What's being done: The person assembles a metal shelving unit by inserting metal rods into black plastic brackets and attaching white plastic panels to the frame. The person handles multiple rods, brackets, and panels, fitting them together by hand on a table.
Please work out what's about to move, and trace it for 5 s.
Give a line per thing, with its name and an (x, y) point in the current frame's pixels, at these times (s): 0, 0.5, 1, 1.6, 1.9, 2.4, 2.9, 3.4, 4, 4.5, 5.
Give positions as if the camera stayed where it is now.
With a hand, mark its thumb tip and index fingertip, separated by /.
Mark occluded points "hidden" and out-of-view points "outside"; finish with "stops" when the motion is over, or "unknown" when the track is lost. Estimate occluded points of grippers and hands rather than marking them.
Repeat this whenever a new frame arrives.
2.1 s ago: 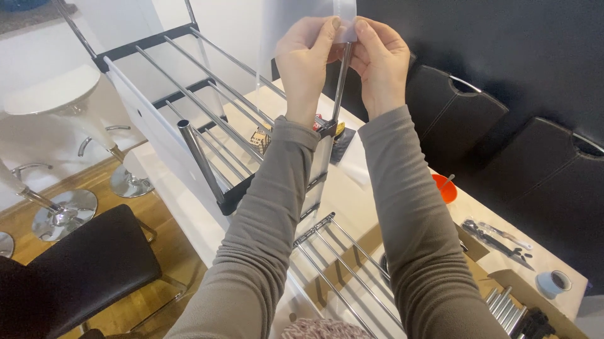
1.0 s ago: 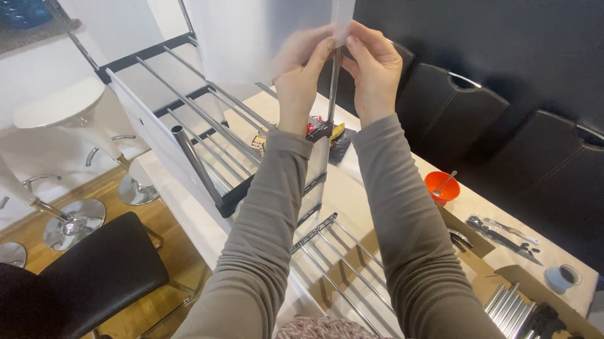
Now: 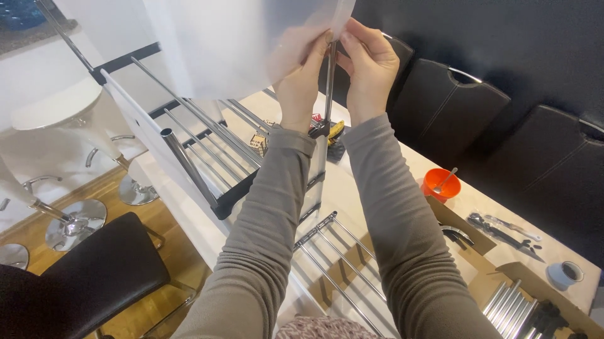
translucent white plastic panel: (241, 42) (207, 54) (199, 53) (193, 49) (204, 46) (220, 43) (223, 55) (266, 74) (238, 41) (239, 37) (236, 28)
left hand: (325, 32)/(326, 30) (327, 36)/(327, 31) (327, 39)/(330, 35) (327, 36)/(328, 31) (323, 34)/(327, 30) (321, 33)/(323, 34) (328, 56)/(333, 53) (211, 111)/(206, 101) (146, 48)/(149, 83) (161, 103)/(170, 107) (161, 114)/(168, 116)
right hand: (346, 34)/(347, 22) (347, 35)/(348, 24) (347, 34)/(346, 23) (344, 36)/(346, 24) (344, 36)/(344, 24) (344, 38)/(340, 29) (340, 49)/(332, 45) (337, 66)/(354, 49) (208, 100)/(205, 103) (217, 103)/(212, 103) (209, 101)/(205, 99)

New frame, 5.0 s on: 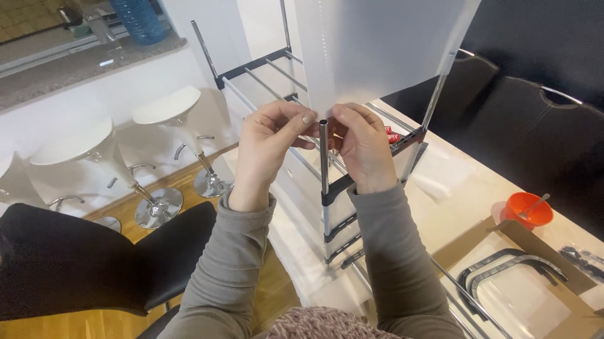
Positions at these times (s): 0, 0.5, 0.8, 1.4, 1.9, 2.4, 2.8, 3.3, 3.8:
right hand: (338, 105)/(334, 104) (332, 107)/(327, 107) (332, 110)/(327, 110) (326, 106)/(325, 105) (328, 106)/(328, 105) stops

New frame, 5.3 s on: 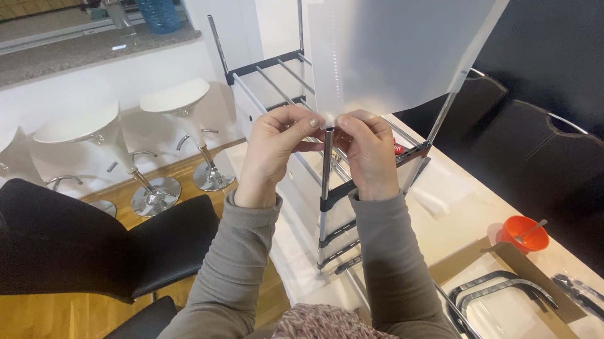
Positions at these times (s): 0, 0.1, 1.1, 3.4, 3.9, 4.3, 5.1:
translucent white plastic panel: (400, 53) (399, 53) (396, 52) (336, 126) (356, 130) (353, 131) (346, 156)
left hand: (320, 118)/(319, 120) (318, 115)/(318, 117) (317, 117)/(317, 123) (321, 149)/(310, 151) (312, 182)/(310, 177) (310, 185)/(306, 182) outside
right hand: (342, 118)/(340, 116) (340, 114)/(339, 114) (340, 117)/(338, 114) (416, 120)/(418, 117) (416, 125)/(412, 118) (416, 131)/(410, 122) outside

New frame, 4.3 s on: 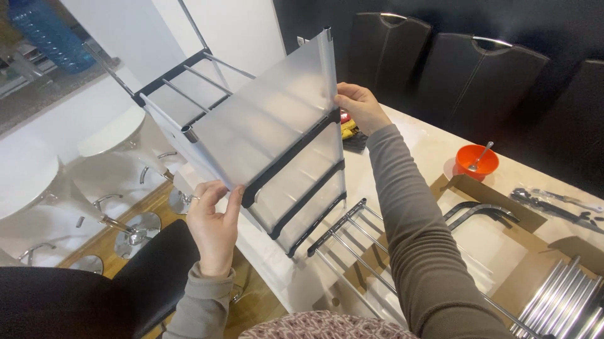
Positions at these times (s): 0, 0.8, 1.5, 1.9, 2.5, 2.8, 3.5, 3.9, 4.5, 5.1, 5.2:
translucent white plastic panel: (269, 118) (309, 139) stops
translucent white plastic panel: hidden hidden (470, 271) (499, 257) (353, 329) outside (358, 286) (197, 250) (104, 221) (13, 80) outside
translucent white plastic panel: hidden hidden hidden (501, 260) (356, 334) outside (509, 265) (452, 276) (452, 276) hidden hidden
left hand: (237, 186)/(233, 184) (336, 333)/(338, 332) (303, 327)/(300, 304) (310, 327)/(311, 305) (326, 295)/(335, 284) (314, 296)/(322, 295) (302, 280)/(318, 272) (120, 266)/(127, 263) (67, 255)/(77, 256) outside outside
right hand: (333, 98)/(325, 91) (374, 324)/(372, 323) (473, 278)/(484, 270) (519, 248)/(524, 244) (359, 291)/(367, 292) outside/(370, 331) (565, 278)/outside (259, 306)/(263, 287) (158, 229)/(158, 223) (94, 94)/(103, 95) (84, 34)/(83, 40)

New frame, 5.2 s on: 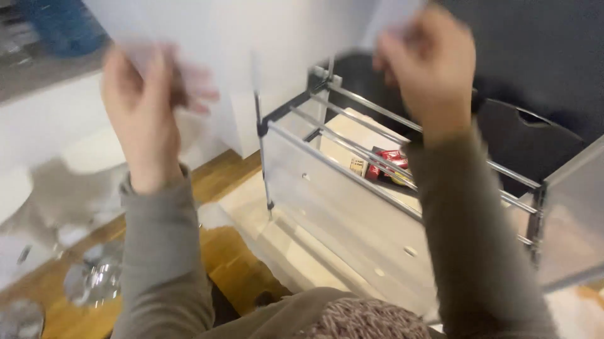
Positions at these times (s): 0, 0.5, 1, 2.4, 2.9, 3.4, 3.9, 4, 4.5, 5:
translucent white plastic panel: (260, 33) outside outside outside stops
left hand: (167, 53)/(169, 59) (302, 6)/outside (320, 6)/(326, 14) (323, 7)/(328, 16) (323, 9)/(329, 16) (322, 8)/(329, 17) (321, 12)/(326, 20) (320, 13)/(326, 20) (320, 9)/(324, 15) (320, 8)/(324, 15)
right hand: (388, 49)/(389, 55) (329, 2)/(331, 5) (333, 5)/(333, 10) (341, 12)/(340, 15) (340, 12)/(338, 16) (339, 11)/(336, 16) (339, 15)/(337, 18) (339, 16)/(337, 19) (338, 12)/(336, 16) (337, 11)/(335, 17)

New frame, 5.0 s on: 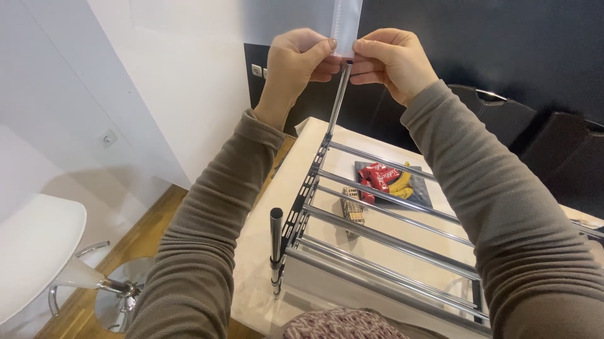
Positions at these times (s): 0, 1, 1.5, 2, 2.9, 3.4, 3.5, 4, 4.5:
translucent white plastic panel: (247, 21) (237, 27) (227, 54) (279, 38) (315, 91) (316, 87) (315, 81) (306, 73) (294, 75)
left hand: (333, 41)/(335, 47) (336, 51)/(335, 59) (339, 53)/(336, 68) (252, 127)/(242, 107) (257, 168)/(255, 190) (253, 172)/(251, 193) (256, 174)/(255, 192) (266, 182)/(265, 183) (264, 184)/(263, 189)
right hand: (356, 42)/(349, 48) (354, 48)/(348, 53) (345, 57)/(339, 56) (365, 59)/(379, 71) (296, 160)/(286, 185) (298, 156)/(294, 185) (299, 156)/(295, 180) (298, 155)/(287, 173) (299, 157)/(285, 174)

